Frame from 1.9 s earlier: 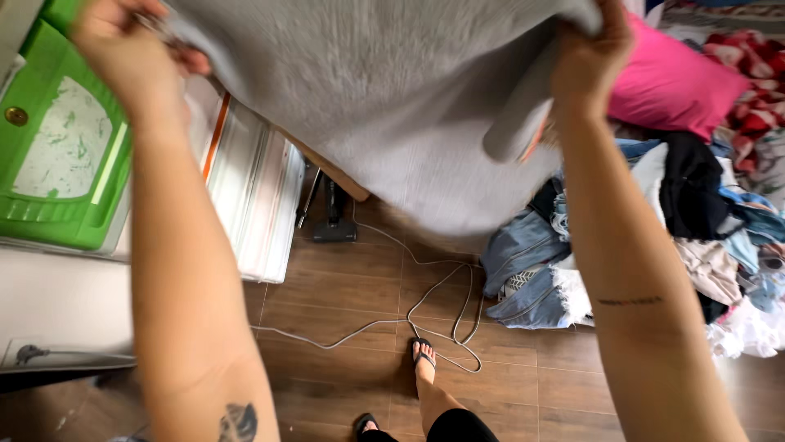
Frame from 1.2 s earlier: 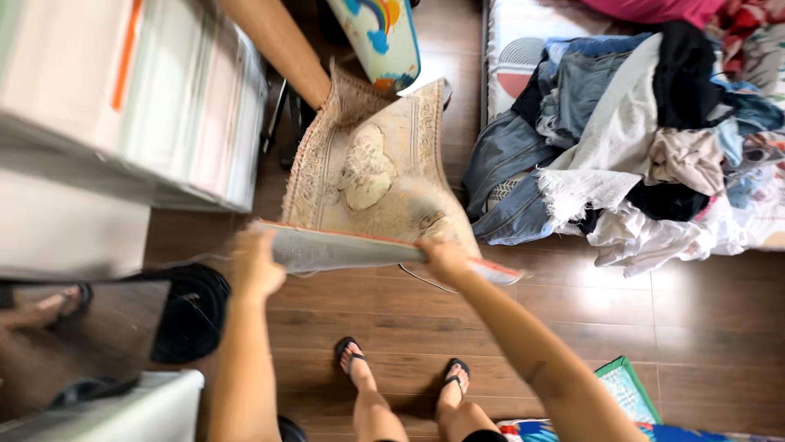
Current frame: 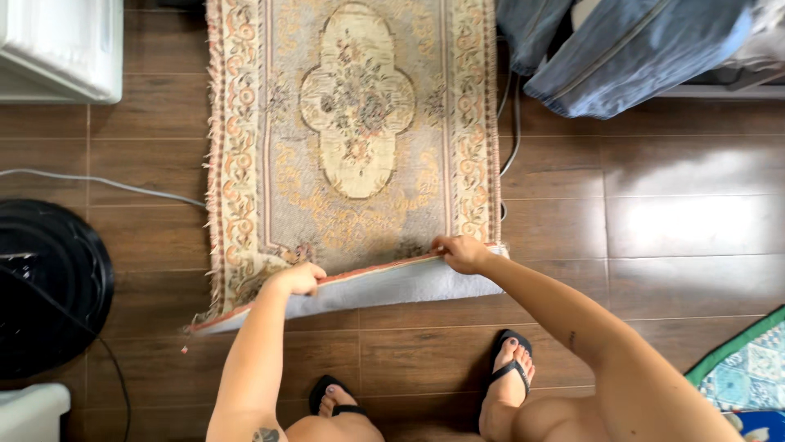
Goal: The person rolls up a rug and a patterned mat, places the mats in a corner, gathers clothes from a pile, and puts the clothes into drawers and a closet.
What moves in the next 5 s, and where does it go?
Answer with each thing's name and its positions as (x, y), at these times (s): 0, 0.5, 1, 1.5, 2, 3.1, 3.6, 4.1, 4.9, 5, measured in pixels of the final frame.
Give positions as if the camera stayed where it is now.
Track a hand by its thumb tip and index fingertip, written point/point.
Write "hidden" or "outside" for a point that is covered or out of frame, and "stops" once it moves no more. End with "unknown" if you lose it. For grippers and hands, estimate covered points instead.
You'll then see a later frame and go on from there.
floral rug with grey backing: (356, 135) (356, 139) (364, 153) (367, 162) (320, 149) (386, 120) (357, 154) (361, 153) (354, 146) (352, 150)
left hand: (310, 293)/(321, 289) (338, 280)/(329, 258) (341, 280)/(339, 283) (344, 296)/(329, 295) (275, 322)/(279, 308) (295, 310)/(307, 275) (281, 286)/(286, 268) (271, 272)/(274, 263) (267, 282)/(268, 277) (264, 307)/(265, 294)
right hand: (445, 255)/(433, 246) (415, 272)/(424, 257) (418, 277)/(423, 280) (432, 288)/(440, 283) (449, 291)/(439, 283) (466, 266)/(453, 263) (473, 263)/(463, 253) (466, 265)/(468, 259) (456, 287)/(451, 270) (454, 310)/(451, 287)

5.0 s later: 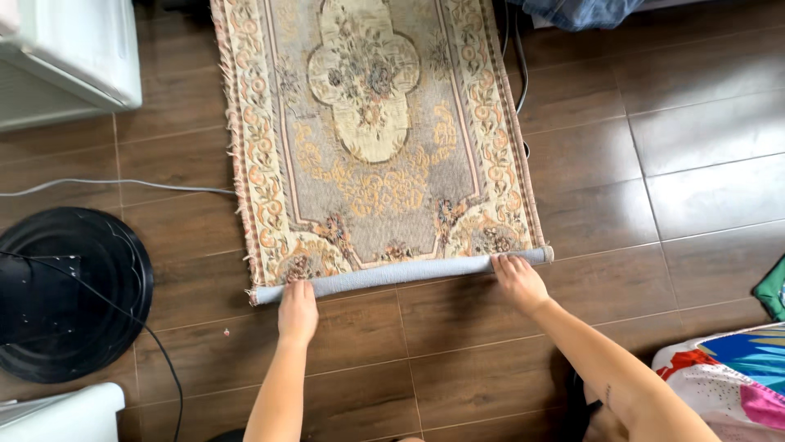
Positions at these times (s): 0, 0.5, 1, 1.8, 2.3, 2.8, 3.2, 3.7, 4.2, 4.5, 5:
floral rug with grey backing: (374, 123) (370, 104) (371, 102) (372, 106) (369, 89) (378, 98) (378, 107) (371, 111) (384, 140) (397, 153) (388, 143)
left hand: (307, 294)/(307, 281) (294, 264)/(298, 252) (300, 226)/(301, 217) (310, 258)/(306, 258) (323, 229)/(325, 217) (352, 222)/(358, 195) (378, 231)/(388, 206) (370, 206)/(371, 198) (395, 258)/(407, 238) (409, 266)/(414, 243) (410, 279)/(418, 256)
right hand: (503, 277)/(497, 253) (489, 225)/(490, 219) (482, 198)/(481, 190) (488, 232)/(481, 220) (464, 211)/(464, 198) (452, 209)/(444, 189) (435, 221)/(426, 193) (446, 219)/(431, 189) (464, 259)/(434, 245) (462, 268)/(437, 251) (446, 229)/(425, 217)

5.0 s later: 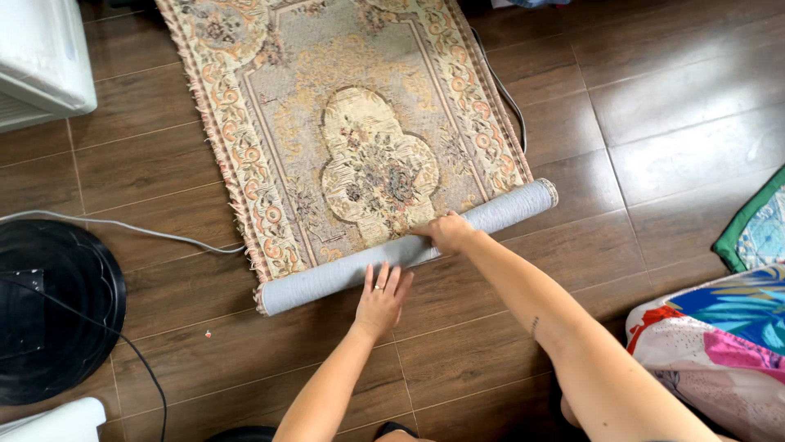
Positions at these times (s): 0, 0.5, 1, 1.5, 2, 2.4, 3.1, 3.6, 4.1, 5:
floral rug with grey backing: (374, 153) (374, 129) (354, 112) (338, 150) (349, 193) (326, 200) (307, 237) (295, 221) (278, 186) (301, 197)
grey power cord: (147, 231) (147, 231) (147, 231) (147, 231) (147, 231) (147, 231) (147, 231) (415, 214) hidden hidden
left hand: (398, 295)/(407, 271) (378, 231)/(388, 199) (378, 213)/(380, 180) (365, 240)/(368, 218) (393, 285)/(394, 259) (394, 269)/(376, 219) (373, 317)/(372, 264) (355, 220)/(337, 184) (355, 179)/(362, 135) (392, 207)/(388, 170)
right hand: (435, 242)/(413, 230) (432, 250)/(418, 221) (419, 197)/(398, 162) (433, 253)/(422, 217) (412, 258)/(398, 227) (404, 258)/(385, 226) (485, 283)/(469, 249) (445, 238)/(448, 205) (454, 213)/(466, 182) (486, 133)/(489, 123)

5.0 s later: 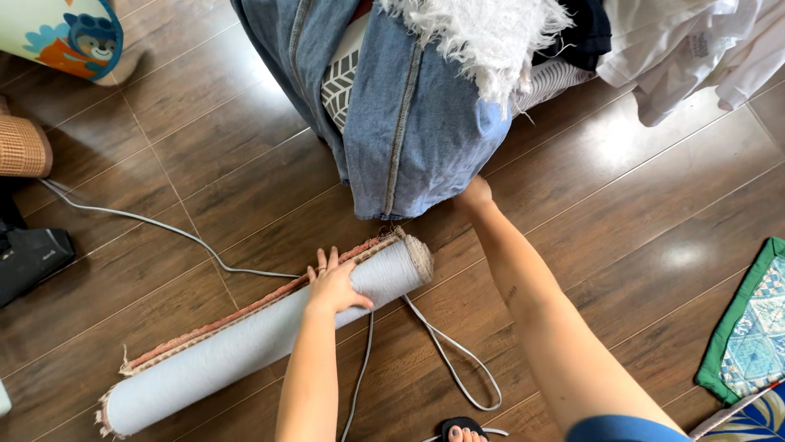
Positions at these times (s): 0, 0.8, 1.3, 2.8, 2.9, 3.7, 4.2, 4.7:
floral rug with grey backing: (264, 331) outside hidden hidden hidden hidden hidden hidden
left hand: (369, 309)/(356, 264) outside unknown
right hand: (453, 185)/(453, 173) outside/(372, 372) unknown

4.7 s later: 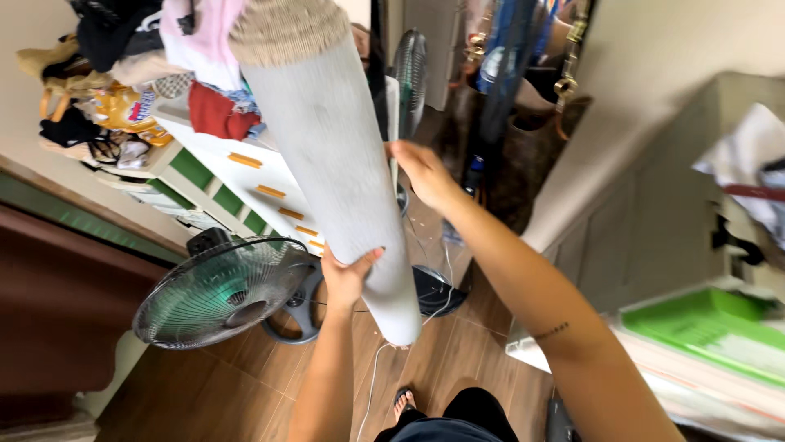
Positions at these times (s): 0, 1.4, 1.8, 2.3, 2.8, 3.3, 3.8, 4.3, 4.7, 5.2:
floral rug with grey backing: (337, 178) (328, 71) (333, 52) (394, 69) (396, 85) (386, 118) (394, 109) hidden hidden hidden
black-framed standing mirror: (454, 135) (537, 92) (550, 73) (522, 74) (438, 63) (438, 63) (470, 95) (455, 97) (428, 139) (484, 273)
left hand: (381, 251)/(355, 230) (382, 101)/(328, 97) (394, 96)/(358, 89) (414, 143)/(397, 125) (408, 160)/(397, 147) (407, 156)/(379, 142) (414, 177)/(392, 153) (408, 159)/(395, 145) (390, 169)/(386, 157) (459, 241)/(447, 229)
right hand: (392, 153)/(381, 150) (435, 114)/(438, 110) (431, 122)/(434, 115) (422, 129)/(425, 121) (389, 58)/outside (385, 81)/(375, 53) (398, 128)/(395, 110) (369, 161)/(359, 140) (387, 196)/(371, 171) (513, 308)/(507, 284)

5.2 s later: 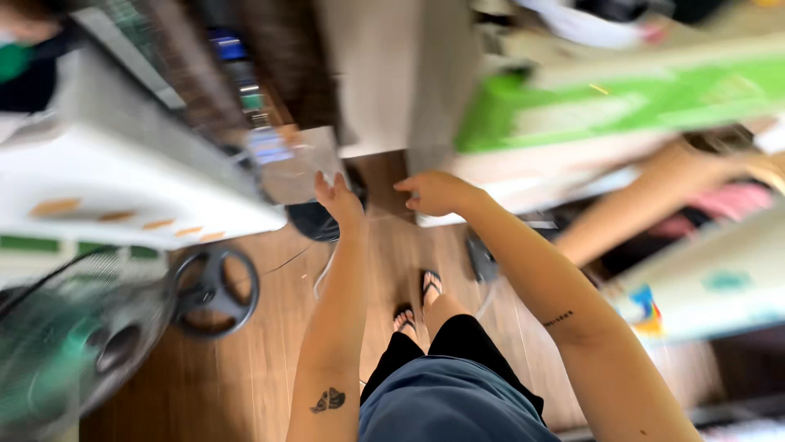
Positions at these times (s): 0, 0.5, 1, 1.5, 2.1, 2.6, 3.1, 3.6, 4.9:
tan woven rolled mat: (638, 203) (638, 203) (620, 221) (612, 228) (603, 257) (619, 312) (616, 351) (617, 339) (598, 322)
left hand: (338, 175)/(322, 171) (571, 208)/(582, 195) (653, 153)/(657, 145) (663, 174)/(657, 155) (633, 214)/(642, 208) (663, 270)/(679, 278) (627, 369)/(667, 393) (644, 376)/(666, 375) (619, 322)/(637, 321)
right hand: (412, 204)/(397, 187) (609, 267)/(605, 243) (677, 277)/(674, 249) (672, 220)/(696, 177) (661, 268)/(669, 267) (695, 374)/(696, 371) (680, 378)/(684, 350) (678, 362)/(677, 344) (653, 340)/(653, 334)

